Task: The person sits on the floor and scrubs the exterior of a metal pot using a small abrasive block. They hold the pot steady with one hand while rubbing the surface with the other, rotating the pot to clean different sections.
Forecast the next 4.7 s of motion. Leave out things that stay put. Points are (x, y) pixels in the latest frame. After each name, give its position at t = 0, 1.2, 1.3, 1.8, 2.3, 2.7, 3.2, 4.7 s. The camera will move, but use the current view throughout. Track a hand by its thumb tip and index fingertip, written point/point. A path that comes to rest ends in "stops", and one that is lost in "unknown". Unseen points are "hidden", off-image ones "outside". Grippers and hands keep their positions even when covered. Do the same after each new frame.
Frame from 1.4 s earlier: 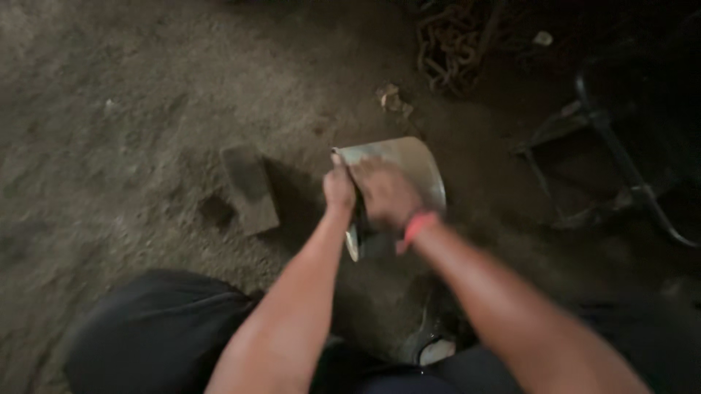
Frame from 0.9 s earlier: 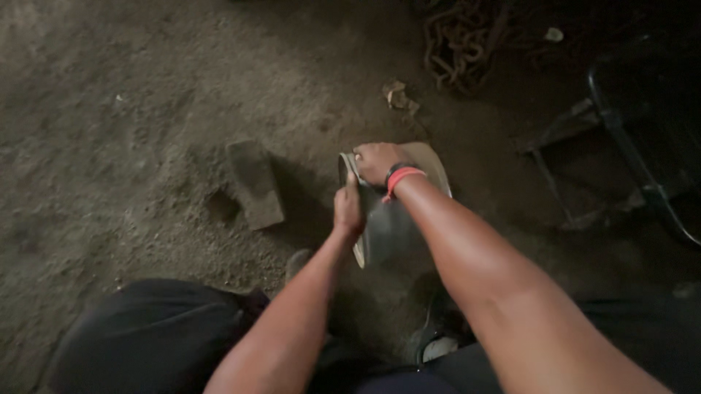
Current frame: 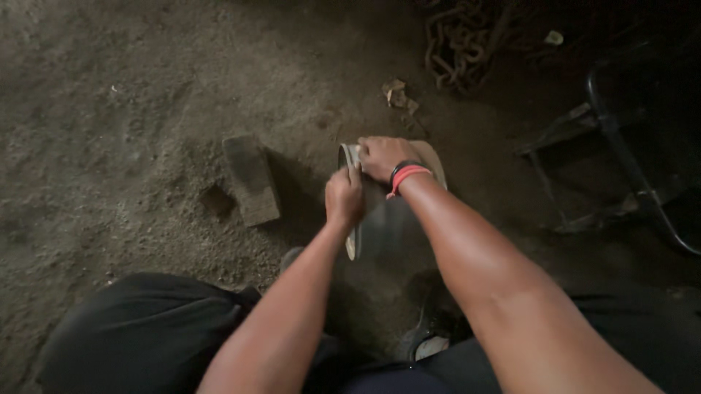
metal pot: (392, 197) (387, 182) (387, 185) (382, 179) (390, 193) (374, 179) (387, 189) (392, 190)
left hand: (355, 163)/(356, 174) (358, 131)/(343, 141) (360, 136)/(341, 145) (350, 122)/(340, 131) (366, 157)/(345, 162) (356, 133)/(334, 141) (369, 152)/(351, 160) (371, 152)/(351, 161)
right hand: (362, 149)/(360, 140) (380, 216)/(393, 183) (386, 177)/(393, 150) (374, 209)/(385, 177) (389, 148)/(395, 151) (370, 219)/(397, 184) (388, 149)/(400, 147) (389, 143)/(397, 148)

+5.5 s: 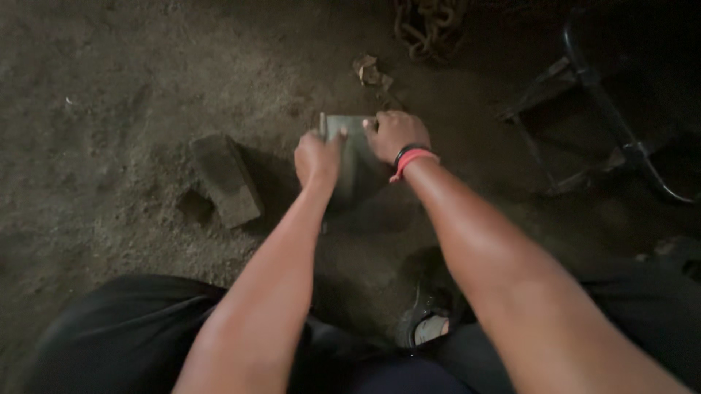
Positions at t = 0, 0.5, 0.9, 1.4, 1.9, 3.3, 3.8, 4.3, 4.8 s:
left hand: (343, 131)/(326, 141) (350, 130)/(335, 141) (340, 130)/(322, 140) (346, 140)/(328, 151) (333, 119)/(318, 127) (340, 136)/(330, 151) (338, 130)/(328, 146) stops
right hand: (366, 123)/(380, 122) (380, 161)/(398, 139) (382, 164)/(392, 141) (391, 130)/(398, 122) (377, 208)/(387, 176) (371, 141)/(380, 134) (369, 149)/(380, 128) stops

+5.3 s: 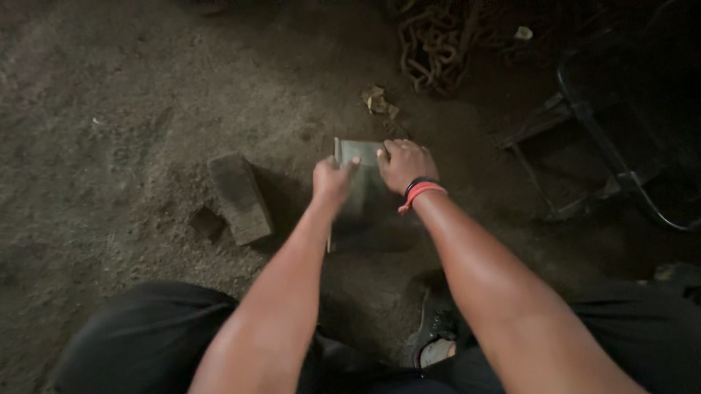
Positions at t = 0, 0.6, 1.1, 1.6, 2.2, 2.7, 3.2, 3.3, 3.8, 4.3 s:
left hand: (357, 159)/(349, 164) (343, 157)/(342, 168) (337, 157)/(340, 167) (339, 156)/(340, 170) (320, 156)/(336, 170) (321, 156)/(336, 169) (323, 153)/(332, 170) (327, 156)/(334, 173) (331, 159)/(335, 169) (332, 167)/(327, 181)
right hand: (381, 151)/(388, 151) (359, 158)/(366, 147) (352, 167)/(360, 155) (350, 167)/(351, 151) (376, 171)/(380, 173) (386, 169)/(388, 162) (391, 166)/(397, 145) (403, 158)/(412, 136) (404, 167)/(417, 145) (386, 180)/(394, 157)

